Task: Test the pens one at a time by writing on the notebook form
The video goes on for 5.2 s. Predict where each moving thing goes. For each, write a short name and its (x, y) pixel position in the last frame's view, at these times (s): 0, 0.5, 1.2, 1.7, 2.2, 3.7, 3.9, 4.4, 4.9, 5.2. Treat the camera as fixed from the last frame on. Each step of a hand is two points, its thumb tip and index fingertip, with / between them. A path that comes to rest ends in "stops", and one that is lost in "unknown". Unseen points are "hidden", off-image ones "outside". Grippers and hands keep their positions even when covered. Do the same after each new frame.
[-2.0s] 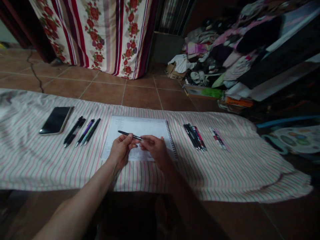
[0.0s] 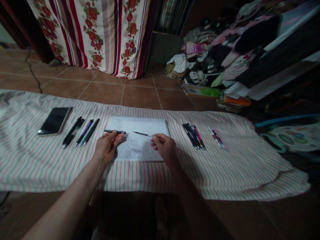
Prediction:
black pen barrel: (115, 131) (120, 134) (125, 139) (126, 143) (128, 143) (117, 139) (112, 143) (110, 159) stops
thin ink refill: (143, 135) (137, 137) (136, 138) (134, 138) (138, 135) (135, 140) stops
left hand: (116, 133)/(115, 133) (121, 136)/(119, 137) (126, 139)/(126, 144) (123, 144)/(122, 141) (127, 144)/(129, 141) (116, 140)/(120, 139) (113, 146)/(117, 143) (108, 157)/(116, 151) (107, 159)/(114, 153) (106, 159)/(112, 153)
right hand: (153, 137)/(152, 138) (145, 141)/(144, 142) (133, 144)/(130, 142) (134, 148)/(131, 144) (146, 141)/(143, 138) (141, 144)/(138, 144) (142, 143)/(140, 142) (141, 142)/(139, 139) (141, 142)/(138, 141) (140, 141)/(137, 141)

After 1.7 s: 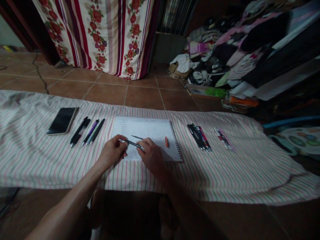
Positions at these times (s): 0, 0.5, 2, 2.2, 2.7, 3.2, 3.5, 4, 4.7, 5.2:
black pen barrel: (131, 143) (133, 143) (123, 139) (120, 143) (118, 158) (118, 159) (117, 160) (115, 159) (115, 159) (120, 150)
thin ink refill: (139, 138) (143, 135) (140, 140) (141, 140) (141, 140) (140, 140) (139, 140) (138, 140) (146, 133) (157, 127)
left hand: (128, 144)/(128, 141) (133, 144)/(134, 141) (123, 140)/(126, 139) (121, 145)/(124, 143) (117, 156)/(124, 151) (115, 158)/(122, 152) (114, 158)/(121, 152) (114, 158)/(120, 151) (114, 159)/(119, 153) (120, 154)/(124, 149)
right hand: (139, 148)/(136, 144) (151, 141)/(147, 138) (146, 144)/(143, 144) (147, 143)/(145, 142) (146, 142)/(144, 139) (146, 142)/(143, 141) (145, 141)/(142, 142) (145, 141)/(141, 142) (149, 135)/(147, 134) (151, 132)/(153, 132)

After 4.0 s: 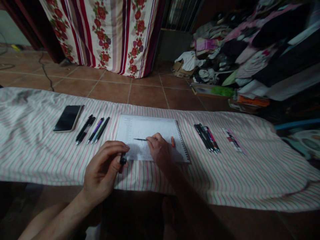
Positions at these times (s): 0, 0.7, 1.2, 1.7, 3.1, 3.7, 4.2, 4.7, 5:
black pen barrel: (122, 159) (123, 160) (127, 150) (133, 149) (136, 146) (145, 149) (136, 142) stops
thin ink refill: (143, 139) (152, 133) (166, 127) (168, 137) (170, 131) (171, 140) (175, 137) (171, 142) (169, 142)
left hand: (121, 159)/(128, 152) (121, 160)/(127, 153) (127, 154)/(132, 150) (133, 152)/(136, 148) (132, 150)/(137, 144) (140, 156)/(150, 147) (136, 144)/(139, 141) stops
right hand: (150, 141)/(146, 141) (155, 135)/(153, 134) (160, 133)/(161, 132) (159, 144)/(162, 141) (170, 135)/(169, 127) (174, 141)/(168, 137) (177, 138)/(172, 137) (174, 143)/(168, 140) (171, 143)/(165, 141)

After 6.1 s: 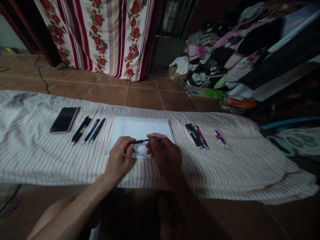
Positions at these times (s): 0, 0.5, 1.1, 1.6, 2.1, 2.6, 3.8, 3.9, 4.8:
left hand: (133, 145)/(136, 142) (134, 146)/(137, 143) (134, 146)/(137, 143) (134, 146)/(137, 143) (132, 146)/(136, 142) (133, 145)/(137, 141) (132, 144)/(135, 140) (131, 144)/(134, 141) (130, 145)/(139, 135)
right hand: (151, 140)/(147, 137) (152, 139)/(147, 137) (151, 140)/(146, 138) (152, 140)/(147, 138) (151, 140)/(150, 135) (149, 141)/(150, 139) (148, 144)/(142, 136) (146, 145)/(141, 136) (146, 141)/(144, 137)

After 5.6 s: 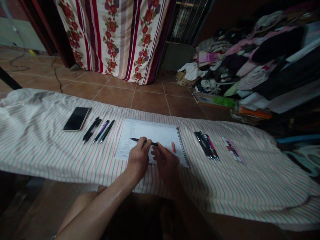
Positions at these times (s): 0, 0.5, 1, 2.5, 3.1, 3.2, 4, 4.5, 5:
small orange pen cap: (174, 147) (174, 147) (174, 147) (174, 147) (174, 144) (172, 142) (172, 142) (171, 139) (169, 140)
left hand: (145, 148)/(153, 144) (141, 147)/(150, 140) (143, 145)/(148, 142) (143, 145)/(147, 142) (143, 146)/(147, 142) (143, 145)/(147, 142) (142, 145)/(146, 141) (142, 145)/(147, 140) (146, 146)/(149, 142)
right hand: (155, 148)/(153, 143) (157, 147)/(154, 142) (159, 148)/(154, 142) (179, 144)/(178, 143) (169, 143)/(169, 142) (168, 143)/(166, 141) (168, 144)/(163, 140) (170, 138)/(167, 137) (170, 138)/(170, 138)

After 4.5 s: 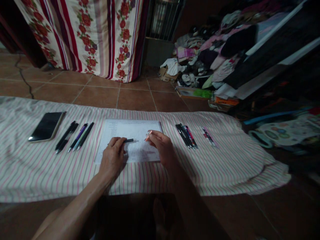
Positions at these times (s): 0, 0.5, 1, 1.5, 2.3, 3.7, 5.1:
small orange pen cap: (149, 135) (147, 136) (145, 136) (143, 137) (140, 138) hidden hidden
left hand: (122, 145)/(127, 139) (126, 145)/(130, 140) (127, 146)/(130, 141) (127, 146)/(131, 141) (127, 147)/(130, 141) (123, 147)/(131, 142) (127, 140)/(126, 145)
right hand: (149, 134)/(148, 133) (149, 134)/(150, 133) (147, 135)/(149, 133) (145, 135)/(147, 133) (143, 137)/(145, 135) (138, 145)/(135, 142) (138, 151)/(135, 141)

